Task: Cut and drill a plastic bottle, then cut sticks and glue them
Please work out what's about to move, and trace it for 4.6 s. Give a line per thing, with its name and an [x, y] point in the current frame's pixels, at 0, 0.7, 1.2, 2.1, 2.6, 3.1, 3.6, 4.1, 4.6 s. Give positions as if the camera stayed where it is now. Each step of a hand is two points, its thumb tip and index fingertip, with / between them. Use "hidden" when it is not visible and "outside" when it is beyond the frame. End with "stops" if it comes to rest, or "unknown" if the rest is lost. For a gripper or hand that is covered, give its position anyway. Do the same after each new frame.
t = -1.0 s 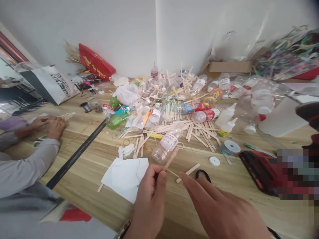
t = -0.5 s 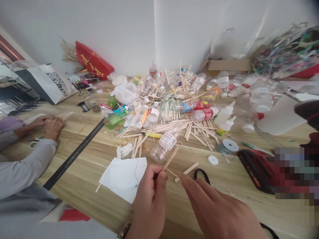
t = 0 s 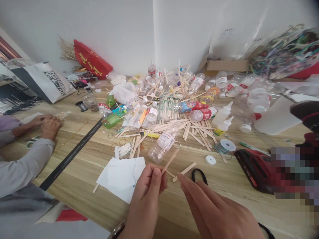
flat wooden popsicle stick: [166, 167] [169, 168] [179, 176] [178, 178] [176, 185] [122, 156] [166, 173] [173, 175] [179, 176]
long thin bamboo skewer: [174, 176] [177, 179] [186, 187] [184, 187] [239, 223] [215, 184] [260, 199] stops
black scissors: [201, 177] [201, 177] [201, 177] [201, 177] [201, 177] [201, 177] [213, 206] [220, 204] [211, 204]
left hand: [159, 166]/[161, 183] [165, 168]/[165, 184] [173, 176]/[172, 186] [175, 174]/[175, 184] [179, 186]/[171, 192] [123, 164]/[120, 166] [167, 172]/[167, 180] [170, 178]/[173, 189] [179, 177]/[172, 196]
right hand: [196, 197]/[180, 178] [196, 201]/[183, 183] [193, 188]/[189, 198] [199, 197]/[188, 198] [209, 210]/[194, 214] [232, 193]/[220, 195] [210, 203]/[214, 203] [211, 203]/[210, 209] [201, 198]/[194, 205]

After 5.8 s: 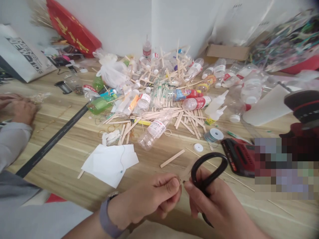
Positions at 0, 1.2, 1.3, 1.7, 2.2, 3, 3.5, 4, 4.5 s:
flat wooden popsicle stick: [182, 179] [175, 156] [176, 157] [181, 161] [183, 165] [185, 166] [183, 161] [172, 160] [171, 160]
black scissors: [201, 188] [205, 176] [202, 182] [191, 188] [196, 190] [203, 180] [203, 178] [193, 190] [182, 185]
left hand: [185, 178]/[172, 201] [172, 159]/[178, 172] [172, 161]/[180, 170] [173, 172]/[180, 172] [173, 181]/[181, 178] [173, 180]/[181, 169] [172, 174]/[178, 165] [168, 163]/[169, 169] [168, 164]/[171, 168]
right hand: [183, 179]/[190, 195] [191, 171]/[193, 173] [187, 171]/[188, 172] [192, 174]/[186, 173] [192, 175]/[187, 175] [185, 169]/[189, 185] [181, 162]/[187, 178] [183, 192]/[181, 191] [201, 156]/[202, 158]

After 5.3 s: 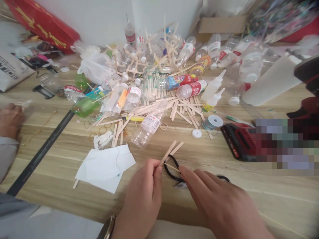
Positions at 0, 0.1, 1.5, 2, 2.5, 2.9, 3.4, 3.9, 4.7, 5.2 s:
flat wooden popsicle stick: [163, 161] [163, 161] [178, 173] [182, 178] [176, 172] [178, 175] [168, 162] [170, 159] [154, 141] [156, 156]
long thin bamboo skewer: [176, 169] [177, 169] [277, 230] [186, 185] [179, 180] [178, 184] hidden hidden [168, 161] [246, 201]
left hand: [158, 166]/[162, 171] [158, 167]/[163, 171] [172, 185]/[178, 171] [169, 194]/[177, 179] [164, 190]/[171, 181] [160, 190]/[170, 177] [157, 171]/[164, 172] [159, 168]/[166, 162] [147, 151]/[153, 157] [155, 160]/[161, 162]
right hand: [197, 181]/[180, 170] [198, 180]/[182, 170] [198, 191]/[183, 177] [189, 185]/[186, 196] [183, 177]/[181, 191] [176, 180]/[180, 191] [175, 172]/[168, 172] [173, 164]/[172, 176] [180, 162]/[168, 162] [189, 163]/[186, 156]

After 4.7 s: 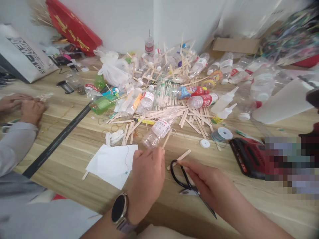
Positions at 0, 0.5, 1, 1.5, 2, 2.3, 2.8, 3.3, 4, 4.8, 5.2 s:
flat wooden popsicle stick: [165, 144] [167, 158] [163, 158] [175, 164] [178, 169] [183, 171] [192, 180] [192, 166] [177, 161] [180, 165] [177, 160]
long thin bamboo skewer: [179, 164] [258, 213] stops
black scissors: [193, 189] [193, 189] [197, 192] [208, 184] [212, 186] [215, 189] [220, 191] [220, 183] [207, 183] [202, 189] [195, 174]
left hand: [159, 153]/[163, 159] [166, 161]/[170, 165] [161, 161]/[163, 173] [172, 169]/[169, 182] [172, 167]/[174, 190] [177, 170]/[175, 191] [193, 177]/[182, 199] [188, 164]/[183, 187] [175, 168]/[181, 177] [170, 179]/[178, 178] [169, 174]/[174, 166]
right hand: [189, 167]/[177, 166] [196, 172]/[193, 164] [198, 190]/[200, 197] [193, 181]/[194, 181] [193, 178]/[192, 177] [192, 179]/[193, 176] [194, 179]/[196, 187] [196, 169]/[200, 176] [190, 169]/[188, 166] [194, 173]/[189, 177] [180, 164]/[184, 172]

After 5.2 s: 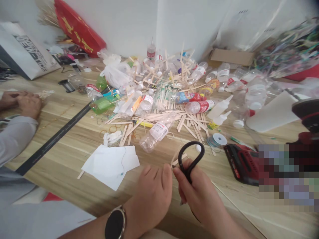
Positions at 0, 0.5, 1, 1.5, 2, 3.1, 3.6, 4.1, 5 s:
flat wooden popsicle stick: [172, 163] [171, 161] [170, 163] [170, 161] [170, 161] [152, 147] [161, 158] [165, 162] [167, 157]
black scissors: [188, 174] [185, 171] [179, 181] [182, 169] [182, 172] [185, 169] [178, 164] [178, 177] [180, 164]
left hand: [164, 176]/[169, 168] [161, 175]/[167, 169] [163, 176]/[169, 180] [160, 172]/[165, 175] [158, 174]/[164, 178] [152, 156]/[155, 146] [158, 163]/[161, 173] [161, 171]/[167, 176] [161, 169]/[167, 165]
right hand: [175, 166]/[178, 174] [173, 163]/[176, 171] [186, 167]/[176, 170] [176, 163]/[175, 169] [178, 164]/[175, 170] [174, 163]/[177, 164] [170, 161]/[171, 161] [182, 165]/[175, 166] [169, 161]/[174, 171]

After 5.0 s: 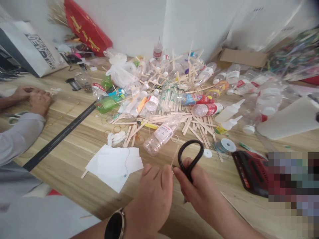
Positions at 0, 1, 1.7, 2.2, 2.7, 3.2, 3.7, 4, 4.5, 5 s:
flat wooden popsicle stick: [173, 163] [165, 161] [168, 168] [167, 169] [168, 171] [166, 170] [169, 179] [170, 183] [171, 179] [172, 176]
long thin bamboo skewer: [229, 203] [229, 203] [209, 176] [189, 186] [186, 184] [177, 183] [169, 186] [170, 194] [172, 189] [172, 187]
black scissors: [188, 173] [195, 201] [177, 183] stops
left hand: [167, 175]/[172, 171] [159, 167]/[163, 167] [165, 173]/[169, 175] [162, 174]/[164, 180] [163, 177]/[167, 183] [158, 182]/[165, 173] [160, 195]/[167, 181] [159, 201]/[167, 188] [162, 191]/[170, 187] [162, 194]/[170, 189]
right hand: [175, 166]/[179, 177] [182, 190]/[182, 194] [217, 182]/[216, 186] [206, 202]/[193, 190] [199, 200]/[189, 188] [185, 190]/[180, 191] [185, 202]/[174, 190] [177, 194]/[178, 213] [174, 184]/[177, 203] [177, 184]/[179, 200]

